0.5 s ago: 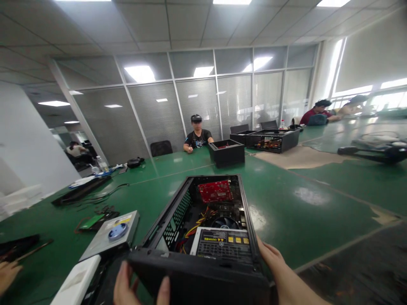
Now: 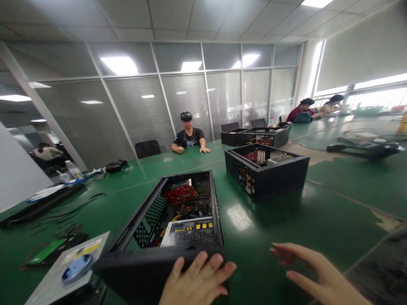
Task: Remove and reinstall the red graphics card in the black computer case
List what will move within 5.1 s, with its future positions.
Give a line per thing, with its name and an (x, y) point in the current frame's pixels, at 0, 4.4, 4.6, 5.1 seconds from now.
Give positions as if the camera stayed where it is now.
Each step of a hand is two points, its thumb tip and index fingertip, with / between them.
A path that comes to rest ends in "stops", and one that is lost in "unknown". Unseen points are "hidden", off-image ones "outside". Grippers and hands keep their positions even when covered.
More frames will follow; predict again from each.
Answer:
black computer case: (172, 233) (184, 151) stops
black computer case: (266, 169) hidden (184, 194) (158, 167)
left hand: (222, 281)/(230, 261) (142, 218)/(143, 214) (120, 228)/(122, 224) (143, 216)/(142, 212)

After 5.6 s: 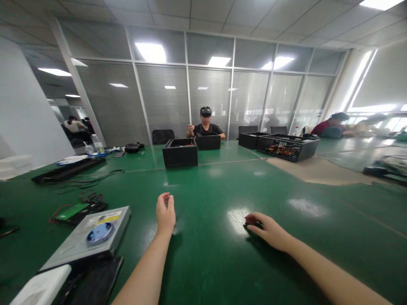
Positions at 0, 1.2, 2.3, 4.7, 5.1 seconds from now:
black computer case: (208, 141) (254, 171) (314, 277) (273, 239) (201, 161)
red graphics card: hidden hidden (245, 216) (250, 198) hidden
left hand: (172, 197)/(170, 195) (191, 202)/(190, 199) (187, 200)/(184, 198) (177, 198)/(176, 196) (161, 199)/(161, 198)
right hand: (250, 224)/(246, 219) (246, 163)/(252, 160) (257, 239)/(236, 212) (280, 281)/outside (203, 186)/(208, 182)

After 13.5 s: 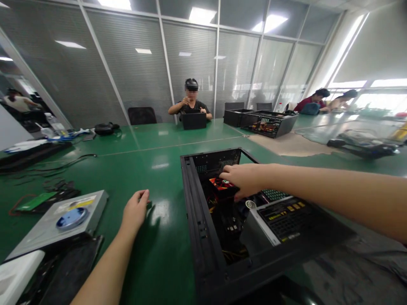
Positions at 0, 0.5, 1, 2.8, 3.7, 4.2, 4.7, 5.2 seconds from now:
black computer case: (254, 220) (254, 220) (254, 220) (220, 203) (176, 131) stops
black computer case: (194, 120) (194, 120) (194, 120) (194, 120) (252, 151) (258, 159) (248, 204) (255, 242)
red graphics card: (222, 185) (220, 184) (222, 185) (212, 163) hidden hidden hidden hidden
red graphics card: hidden hidden hidden hidden hidden hidden (231, 179) (207, 204)
left hand: (148, 192)/(149, 194) (173, 198)/(170, 200) (176, 203)/(172, 203) (104, 191)/(100, 189) (167, 201)/(167, 193) (170, 200)/(169, 192) (169, 200)/(166, 192) (161, 203)/(161, 193)
right hand: (238, 204)/(223, 181) (235, 199)/(223, 185) (244, 190)/(221, 180) (258, 250)/(248, 224) (234, 148)/(237, 151) (262, 150)/(274, 156) (239, 236)/(265, 229) (211, 204)/(207, 186)

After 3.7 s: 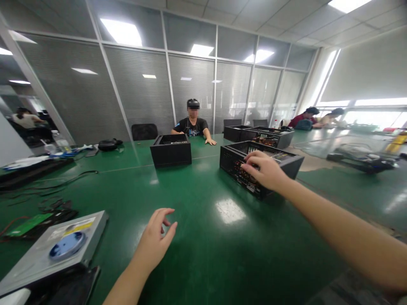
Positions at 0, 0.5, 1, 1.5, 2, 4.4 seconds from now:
black computer case: (261, 168) (266, 175) (269, 232) (203, 137) stops
red graphics card: hidden hidden (246, 199) (219, 225) (210, 214) hidden
left hand: (176, 223)/(175, 213) (178, 220)/(177, 212) (177, 221)/(174, 211) (169, 224)/(168, 213) (170, 225)/(172, 214) (179, 195)/(170, 182)
right hand: (244, 166)/(246, 168) (270, 166)/(282, 172) (264, 266)/(288, 257) (224, 225)/(218, 205) (221, 210)/(216, 206) (332, 269)/(326, 261)

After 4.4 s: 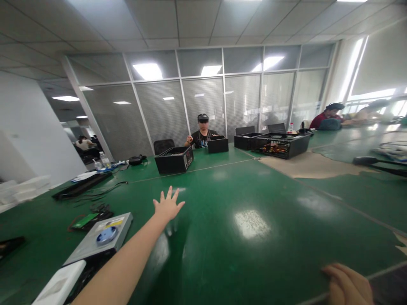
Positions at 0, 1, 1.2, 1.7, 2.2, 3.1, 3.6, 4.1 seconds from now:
black computer case: (218, 145) (253, 174) (252, 175) (246, 235) (250, 245) (250, 245) (250, 245) hidden
red graphics card: hidden hidden hidden (217, 202) (212, 225) (216, 201) (219, 198) (219, 198)
left hand: (184, 200)/(178, 189) (171, 250)/(167, 236) (171, 250)/(167, 235) (161, 242)/(157, 232) (175, 212)/(177, 205) (181, 215)/(181, 211) (181, 216)/(182, 211) (154, 215)/(149, 207)
right hand: (329, 281)/(324, 272) (251, 164)/(253, 158) (252, 169)/(254, 164) (245, 242)/(245, 220) (223, 235)/(207, 221) (219, 195)/(217, 191) unknown

